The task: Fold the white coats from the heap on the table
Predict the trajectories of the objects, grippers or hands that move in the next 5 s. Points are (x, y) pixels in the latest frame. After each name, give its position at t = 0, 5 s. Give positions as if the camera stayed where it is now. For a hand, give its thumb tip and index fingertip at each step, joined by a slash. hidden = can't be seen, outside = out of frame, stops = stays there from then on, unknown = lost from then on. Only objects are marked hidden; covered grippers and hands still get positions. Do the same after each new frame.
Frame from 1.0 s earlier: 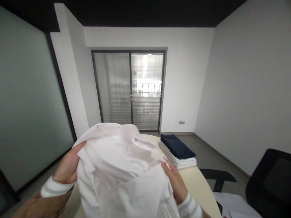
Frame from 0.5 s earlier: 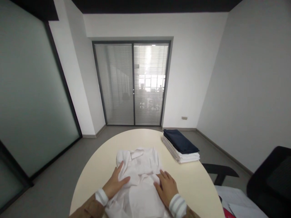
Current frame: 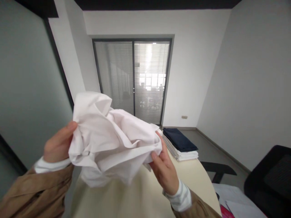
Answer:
white coat: (116, 142) (102, 163)
white coat: (186, 154) (153, 150)
left hand: (81, 120)/(92, 115) (139, 163)/(139, 153)
right hand: (154, 152)/(156, 134) (180, 140)/(180, 141)

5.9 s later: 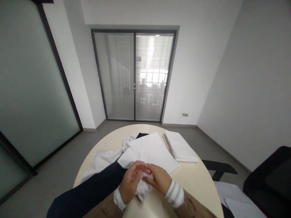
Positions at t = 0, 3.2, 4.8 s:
white coat: (148, 156) (88, 179) hidden
white coat: (181, 146) (145, 158) (127, 171)
left hand: (142, 170)/(145, 165) (137, 159)/(140, 155) (69, 140)/(72, 141)
right hand: (144, 178)/(143, 171) (161, 146)/(161, 142) (165, 144)/(167, 139)

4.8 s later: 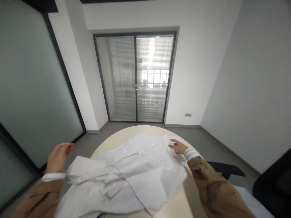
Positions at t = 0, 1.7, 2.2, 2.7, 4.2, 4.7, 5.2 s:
white coat: (130, 173) (95, 172) (95, 172) hidden (81, 177) (85, 170) (96, 152)
white coat: hidden (171, 139) (147, 166) (131, 159) (130, 157) (128, 146) (132, 135)
left hand: (72, 143)/(75, 143) (148, 159)/(135, 142) (135, 162)/(139, 159) unknown
right hand: (168, 145)/(170, 141) (182, 134)/(175, 130) (163, 146)/(158, 142) (166, 134)/(165, 129) (144, 168)/(132, 146) (134, 153)/(131, 141) (147, 152)/(147, 142)

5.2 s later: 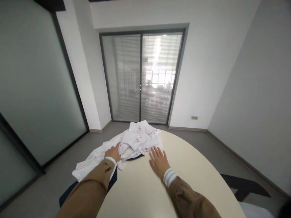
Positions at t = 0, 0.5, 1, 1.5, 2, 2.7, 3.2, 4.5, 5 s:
white coat: (93, 160) (96, 166) stops
white coat: (135, 140) (136, 140) (135, 144) (135, 144) (135, 144) (135, 144) (134, 144) (137, 168) (143, 170)
left hand: (122, 153)/(119, 143) (123, 160)/(121, 146) (133, 166)/(128, 145) (152, 176)/(154, 166) (152, 176)/(154, 166) (144, 159)/(147, 154) (128, 145)/(130, 143) (158, 182)/(157, 183) (173, 192)/(166, 187)
right hand: (151, 160)/(151, 148) (171, 169)/(169, 161) (171, 170)/(170, 163) (163, 173)/(164, 161) (163, 172)/(164, 161) unknown

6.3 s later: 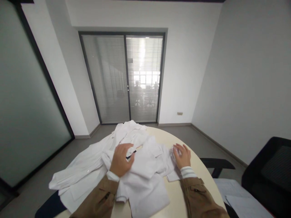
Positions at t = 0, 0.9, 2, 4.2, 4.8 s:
white coat: (145, 165) (145, 166) (147, 165) (152, 179) (150, 187)
left hand: (132, 154)/(133, 146) (120, 142)/(119, 138) (136, 177)/(130, 155) (131, 174)/(132, 177) (124, 198)/(123, 198)
right hand: (173, 149)/(174, 146) (178, 164)/(173, 159) (167, 164)/(167, 153) (176, 199)/(179, 196) (170, 185)/(169, 169)

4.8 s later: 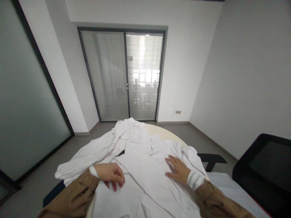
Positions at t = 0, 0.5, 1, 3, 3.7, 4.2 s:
white coat: (148, 176) (147, 175) (147, 172) (142, 167) (137, 163) (137, 160)
left hand: (125, 183)/(124, 185) (124, 157)/(123, 155) (131, 142)/(131, 140) (116, 153)/(121, 147) stops
right hand: (166, 175)/(166, 161) (178, 183)/(168, 155) (160, 169)/(162, 149) unknown

